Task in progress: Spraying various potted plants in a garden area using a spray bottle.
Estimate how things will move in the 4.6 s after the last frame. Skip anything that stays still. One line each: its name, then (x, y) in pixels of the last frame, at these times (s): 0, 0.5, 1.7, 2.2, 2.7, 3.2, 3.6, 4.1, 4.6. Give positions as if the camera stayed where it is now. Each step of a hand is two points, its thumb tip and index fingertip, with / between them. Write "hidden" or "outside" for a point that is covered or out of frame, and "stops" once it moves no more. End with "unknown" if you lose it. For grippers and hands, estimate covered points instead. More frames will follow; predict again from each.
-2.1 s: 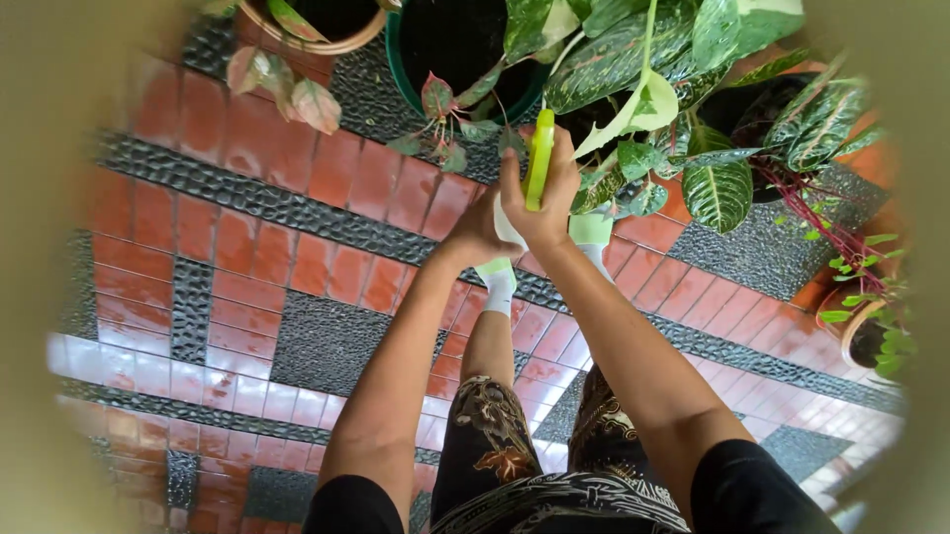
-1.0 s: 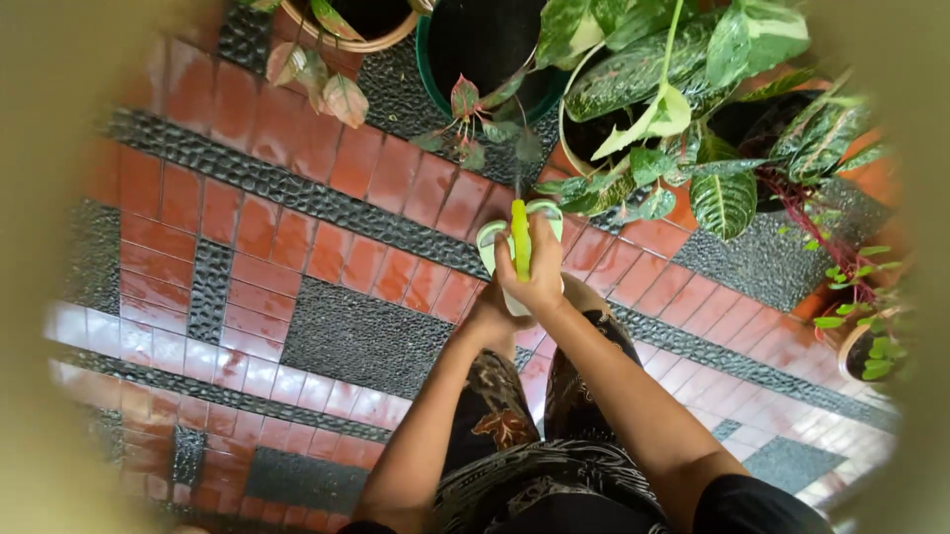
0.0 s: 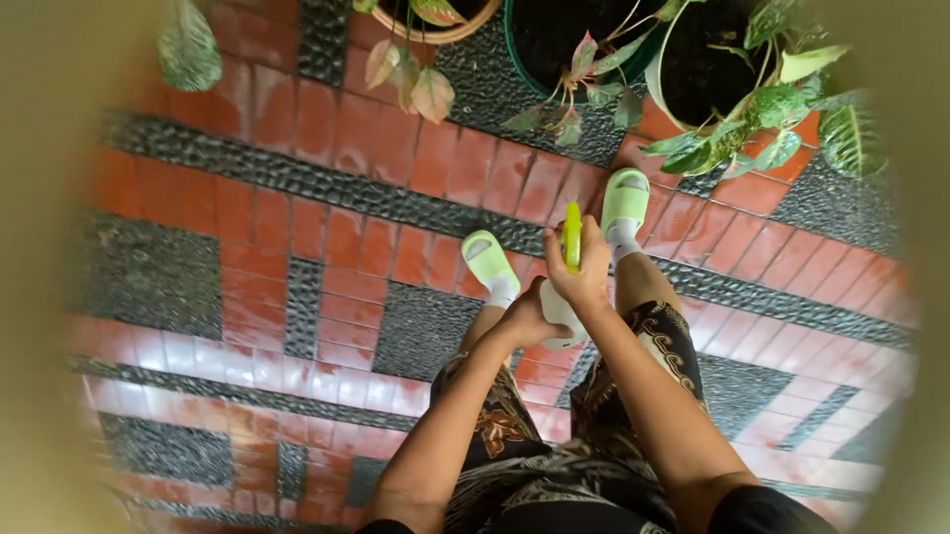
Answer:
white spray bottle with yellow-green trigger head: (567, 277) (545, 257) (535, 88) (576, 46) (587, 49) (578, 36) (516, 84) (441, 151) (419, 136)
left hand: (571, 335)/(553, 284) (545, 322)/(534, 269) (495, 158)/(513, 87) (526, 114)/(547, 54) (543, 115)/(558, 55) (537, 107)/(552, 42) (496, 159)/(500, 88) (452, 213)/(443, 163) (452, 197)/(445, 161)
right hand: (548, 230)/(568, 231) (534, 211)/(552, 210) (555, 17)/(575, 9) outside outside outside (510, 31)/(557, 4) (423, 109)/(437, 99) (388, 92)/(401, 72)

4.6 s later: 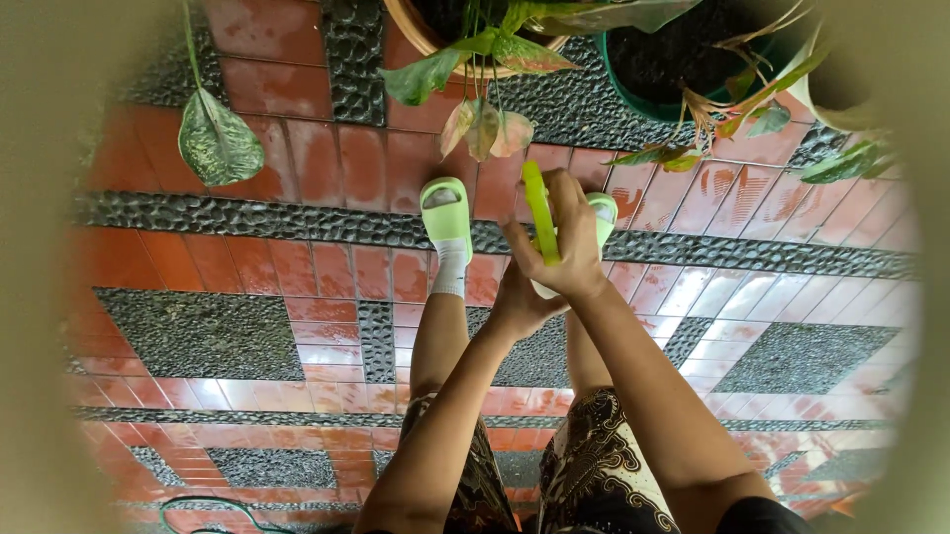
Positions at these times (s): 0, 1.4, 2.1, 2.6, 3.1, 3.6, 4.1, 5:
white spray bottle with yellow-green trigger head: (543, 243) (375, 238) (380, 211) (396, 209) (447, 227) (520, 209) (667, 229) (903, 124)
left hand: (583, 299)/(561, 246) (460, 290)/(382, 211) (456, 273)/(388, 200) (465, 280)/(411, 205) (499, 319)/(454, 204) (551, 314)/(510, 192) (642, 331)/(611, 185) (789, 260)/(787, 135)
right hand: (513, 215)/(529, 190) (292, 221)/(302, 196) (290, 187)/(308, 163) (302, 187)/(323, 156) (317, 196)/(339, 131) (424, 146)/(464, 113) (645, 168)/(703, 141) outside

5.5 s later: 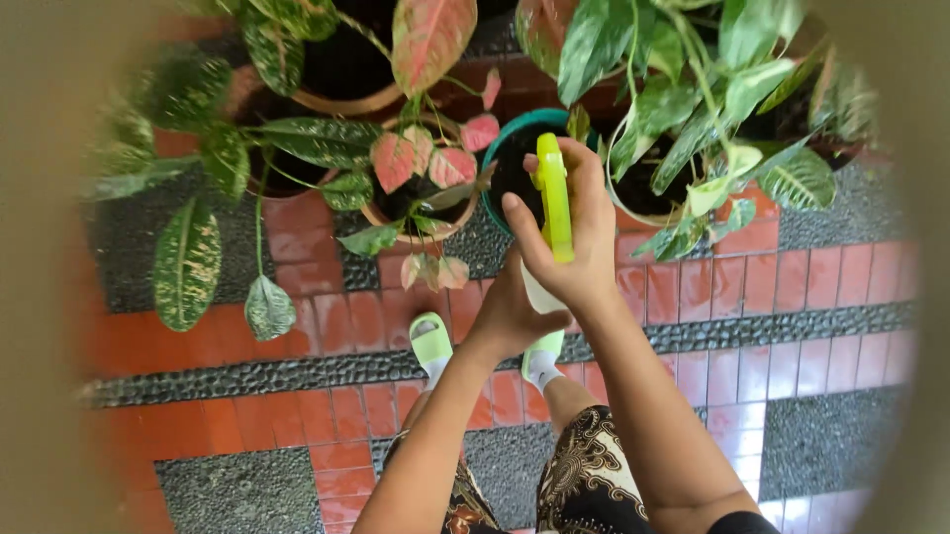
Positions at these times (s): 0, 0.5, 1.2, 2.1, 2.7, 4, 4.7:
white spray bottle with yellow-green trigger head: (551, 237) (643, 237) (640, 58) (761, 8) (801, 18) outside outside
left hand: (576, 318)/(540, 236) (654, 335)/(610, 247) (646, 182)/(601, 84) (760, 147)/(683, 64) (759, 175)/(708, 79) outside/(894, 50) outside
right hand: (511, 196)/(544, 156) (623, 175)/(662, 128) outside outside outside outside outside

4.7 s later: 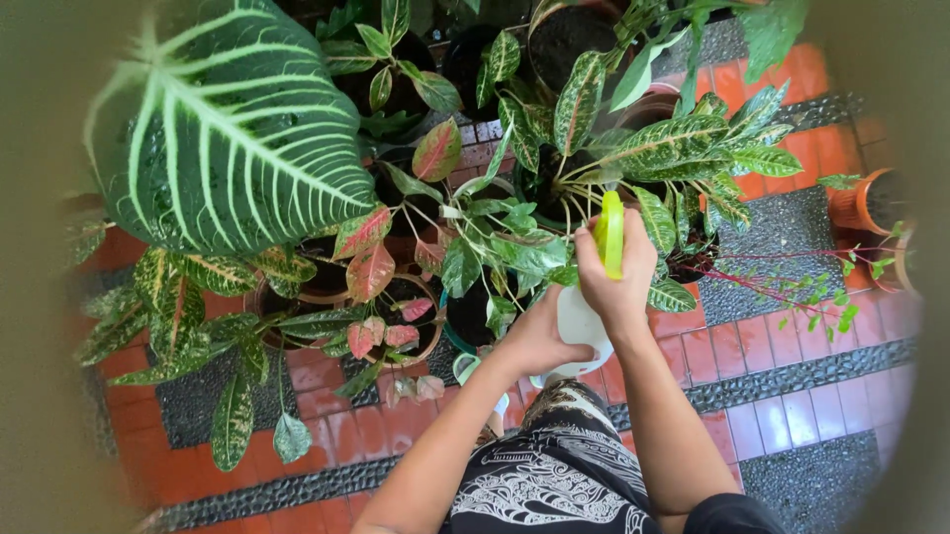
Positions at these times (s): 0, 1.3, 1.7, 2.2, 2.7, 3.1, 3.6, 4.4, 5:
white spray bottle with yellow-green trigger head: (594, 291) (544, 137) (541, 102) (537, 80) (537, 106) (481, 122) (418, 105) (397, 96) (416, 90)
left hand: (593, 357)/(571, 302) (572, 201)/(538, 144) (567, 163)/(543, 112) (568, 143)/(543, 93) (566, 171)/(536, 127) (516, 181)/(469, 133) (463, 163)/(421, 127) (447, 143)/(410, 112) (460, 141)/(426, 107)
right hand: (581, 227)/(598, 227) (510, 67)/(539, 64) (502, 27)/(535, 20) outside/(530, 3) (499, 32)/(526, 32) (429, 60)/(443, 40) (361, 50)/(375, 40) (333, 49)/(355, 38) (353, 32)/(380, 26)

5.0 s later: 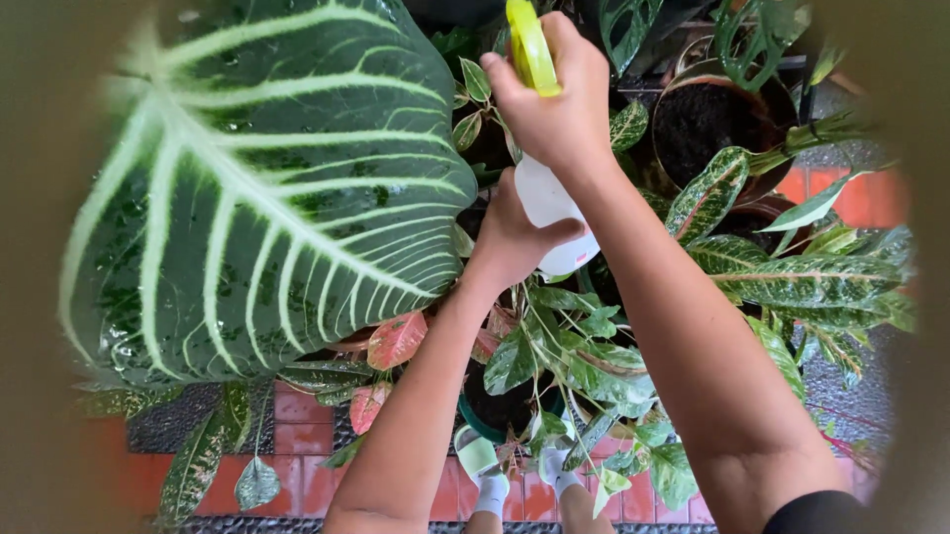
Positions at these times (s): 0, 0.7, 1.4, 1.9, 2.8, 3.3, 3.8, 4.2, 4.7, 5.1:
white spray bottle with yellow-green trigger head: (545, 151) (567, 157) (724, 225) (848, 294) outside outside outside outside outside outside
left hand: (583, 228)/(542, 171) (604, 239)/(556, 174) (718, 318)/(679, 241) (807, 387)/(776, 292) outside outside outside outside outside outside
right hand: (487, 60)/(525, 60) (518, 61)/(557, 54) (717, 128)/(754, 138) (892, 200)/(929, 207) outside outside unknown

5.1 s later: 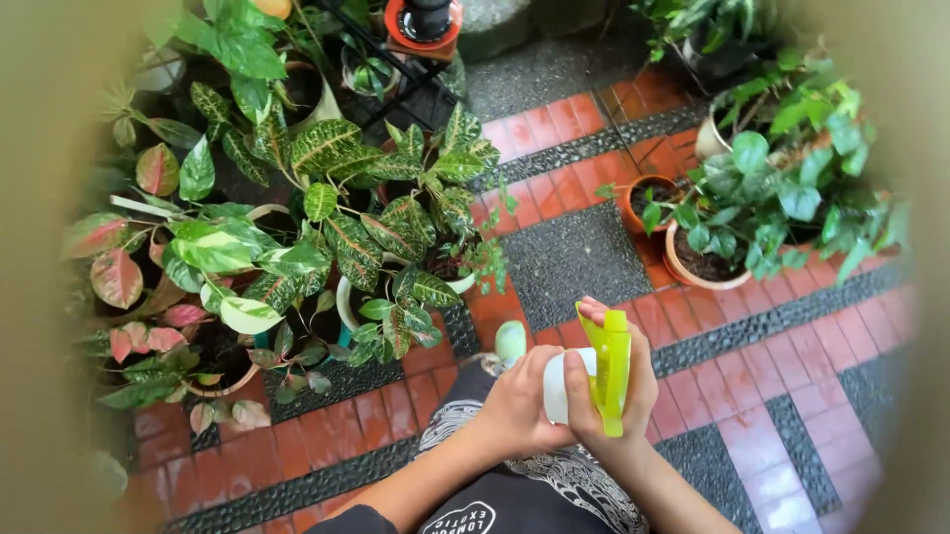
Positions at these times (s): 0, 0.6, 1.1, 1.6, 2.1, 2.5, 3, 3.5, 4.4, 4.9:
white spray bottle with yellow-green trigger head: (592, 378) (551, 201) (567, 115) (577, 54) (548, 44) (543, 6) (538, 3) outside outside outside
left hand: (579, 429)/(565, 353) (564, 263)/(534, 204) (596, 171)/(549, 137) (614, 104)/(567, 89) (588, 87)/(543, 85) (585, 34)/(545, 50) (574, 19)/(536, 38) (570, 15)/(534, 34) outside outside
right hand: (578, 355)/(603, 313) (527, 166)/(540, 126) (547, 76)/(545, 43) (552, 11)/outside (520, 10)/outside outside outside outside outside outside

